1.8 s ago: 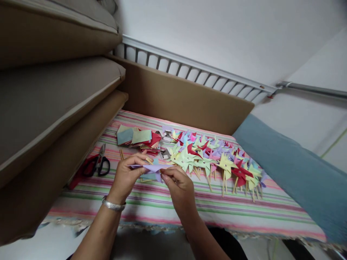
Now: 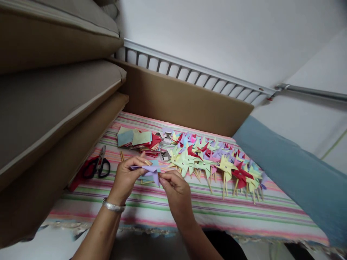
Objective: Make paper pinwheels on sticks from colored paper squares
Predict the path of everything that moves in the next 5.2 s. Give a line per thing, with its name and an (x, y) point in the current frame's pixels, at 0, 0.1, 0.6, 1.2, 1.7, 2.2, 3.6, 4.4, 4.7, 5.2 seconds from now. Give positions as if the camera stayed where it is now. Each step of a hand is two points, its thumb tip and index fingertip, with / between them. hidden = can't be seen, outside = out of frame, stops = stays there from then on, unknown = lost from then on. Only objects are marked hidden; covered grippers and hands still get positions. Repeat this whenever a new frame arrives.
purple paper pinwheel: (151, 172) (150, 171) (150, 172) (174, 186) (206, 176) (203, 165) stops
wooden stick: hidden hidden hidden (179, 194) (204, 195) (198, 183) stops
light blue paper square: (153, 165) (153, 165) (153, 165) (153, 165) (153, 165) (153, 165) (153, 165) (152, 179) (170, 215) outside
left hand: (149, 168)/(146, 170) (148, 167)/(146, 169) (147, 168)/(144, 169) (176, 187)/(165, 173) (151, 218)/(142, 195) outside (146, 174)/(144, 170) (140, 186)/(142, 184) (156, 229)/(156, 216) outside/(159, 251)
right hand: (161, 178)/(157, 177) (161, 178)/(157, 176) (160, 179)/(157, 176) (179, 212)/(179, 214) (205, 198)/(204, 203) (201, 188)/(196, 184) (202, 223)/(197, 219) (197, 231)/(193, 228) (201, 222)/(185, 225) outside/(205, 249)

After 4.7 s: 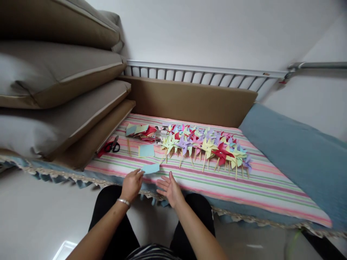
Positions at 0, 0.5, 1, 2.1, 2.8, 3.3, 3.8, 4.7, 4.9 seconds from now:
light blue paper square: (151, 169) (159, 183) (152, 196) (153, 192) (157, 192) (157, 191) (160, 202) (153, 197) (157, 199)
left hand: (142, 175)/(144, 171) (139, 189)/(139, 180) (153, 195)/(154, 187) (156, 197)/(154, 191) (160, 197)/(160, 193) (161, 198)/(161, 193) (161, 200)/(159, 194) (153, 195)/(153, 192) (157, 197)/(156, 194)
right hand: (169, 174)/(161, 177) (163, 185)/(163, 179) (159, 194)/(158, 184) (158, 206)/(156, 209) (163, 195)/(163, 195) (163, 194)/(163, 196) (166, 198)/(166, 183) (173, 210)/(165, 202) (170, 209)/(165, 208)

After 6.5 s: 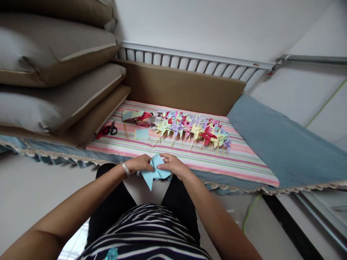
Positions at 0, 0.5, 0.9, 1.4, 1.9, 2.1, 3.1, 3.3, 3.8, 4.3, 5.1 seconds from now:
light blue paper square: (155, 170) (159, 164) (158, 158) (156, 162) (158, 165) (157, 162) (159, 162) (159, 162) (157, 165) (156, 158) (155, 159)
left hand: (154, 171)/(156, 171) (156, 160)/(156, 154) (153, 162)/(155, 164) (145, 154)/(145, 150) (154, 170)/(153, 169) (154, 168)/(153, 165) (151, 166)/(156, 163) (151, 166)/(157, 162) (152, 162)/(156, 164) (156, 160)/(155, 158) (157, 160)/(154, 159)
right hand: (159, 167)/(157, 156) (160, 163)/(160, 154) (160, 157)/(165, 151) (158, 160)/(161, 153) (159, 163)/(159, 153) (161, 160)/(161, 152) (161, 163)/(159, 160) (160, 163)/(159, 160) (161, 164)/(160, 163) (158, 172)/(152, 165) (156, 172)/(154, 171)

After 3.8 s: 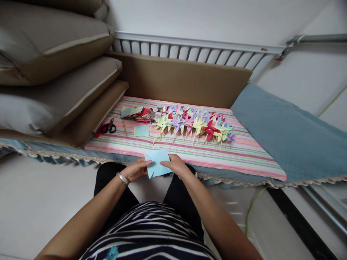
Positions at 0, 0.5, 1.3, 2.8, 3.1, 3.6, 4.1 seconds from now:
light blue paper square: (157, 163) (156, 156) (155, 157) (158, 165) (160, 163) (154, 160) (155, 159)
left hand: (151, 161)/(155, 162) (156, 158)/(155, 156) (156, 158)/(153, 157) (157, 165)/(156, 159) (159, 163)/(158, 158) (154, 159)/(153, 160) (154, 159)/(153, 160)
right hand: (161, 162)/(160, 161) (158, 171)/(152, 163) (156, 170)/(154, 170) (160, 163)/(163, 152) (159, 163)/(162, 154) (163, 162)/(166, 152) (160, 171)/(154, 168)

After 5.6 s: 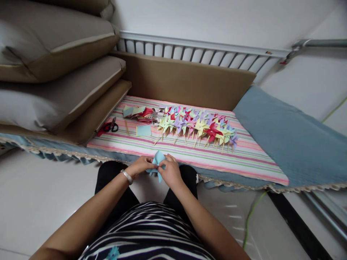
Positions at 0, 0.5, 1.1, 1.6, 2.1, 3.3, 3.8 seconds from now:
light blue paper square: (158, 165) (160, 169) (160, 161) (157, 160) (157, 157) (144, 160) (149, 160)
left hand: (159, 167)/(157, 167) (156, 168)/(157, 169) (158, 160)/(157, 160) (157, 158)/(155, 158) (156, 155)/(154, 155) (146, 161)/(145, 162) (149, 163)/(149, 163)
right hand: (159, 167)/(158, 167) (160, 165)/(161, 153) (160, 159)/(164, 153) (161, 159)/(164, 152) (164, 170)/(158, 167) (148, 159)/(146, 160) (153, 161)/(150, 155)

